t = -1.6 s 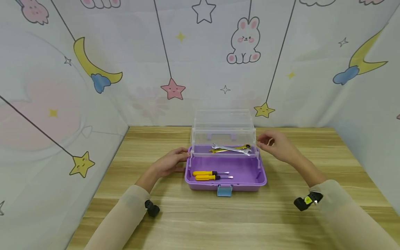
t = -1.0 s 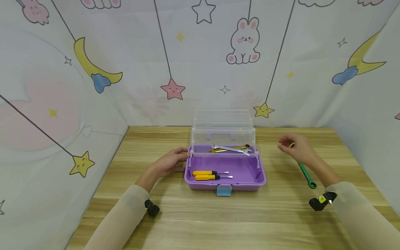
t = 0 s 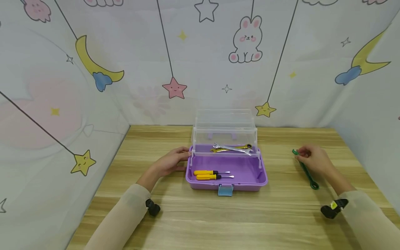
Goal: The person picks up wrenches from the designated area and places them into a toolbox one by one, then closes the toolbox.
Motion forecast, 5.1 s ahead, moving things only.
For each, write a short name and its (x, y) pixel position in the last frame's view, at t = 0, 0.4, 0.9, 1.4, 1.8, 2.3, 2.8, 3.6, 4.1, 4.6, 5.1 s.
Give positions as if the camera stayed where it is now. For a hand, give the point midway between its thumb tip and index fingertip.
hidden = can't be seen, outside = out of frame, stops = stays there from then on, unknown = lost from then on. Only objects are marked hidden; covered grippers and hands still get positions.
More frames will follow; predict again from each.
green wrench: (306, 171) (306, 170) (308, 170) (306, 167) (304, 163) (303, 160) (298, 154) (272, 142) (253, 138) (239, 141) (230, 144)
right hand: (291, 154) (293, 157) (293, 159) (293, 160) (293, 160) (292, 158) (287, 153) (260, 142) (242, 139) (227, 142) (218, 145)

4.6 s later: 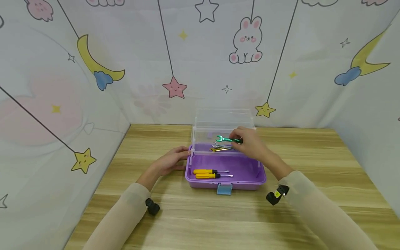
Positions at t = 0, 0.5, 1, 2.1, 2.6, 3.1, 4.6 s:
green wrench: (238, 141) (228, 144) (229, 146) (238, 152) stops
left hand: (189, 152) (189, 152) (189, 152) (189, 151) (186, 143) (186, 124) (191, 134)
right hand: (227, 141) (217, 145) (215, 147) (220, 143) (252, 129) (257, 127) (249, 137)

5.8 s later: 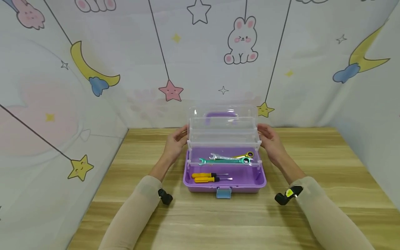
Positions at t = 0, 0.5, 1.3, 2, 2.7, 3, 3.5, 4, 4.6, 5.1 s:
purple toolbox with clear lid: (224, 159) (225, 158) (225, 159) (225, 162) (225, 153) stops
left hand: (186, 131) (184, 130) (182, 128) (185, 141) (189, 148) (192, 150) (191, 147) (187, 132) (191, 131) (191, 132)
right hand: (252, 129) (256, 127) (260, 129) (257, 138) (253, 147) (252, 149) (252, 149) (244, 155) (233, 173) (229, 175)

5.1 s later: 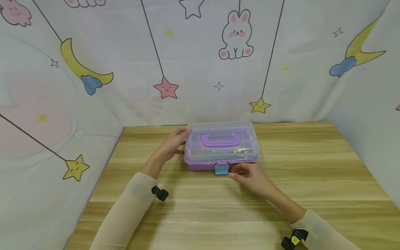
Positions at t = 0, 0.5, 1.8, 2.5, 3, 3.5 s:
right hand: (226, 172) (223, 173) (221, 162) (222, 162) (222, 167) (221, 165)

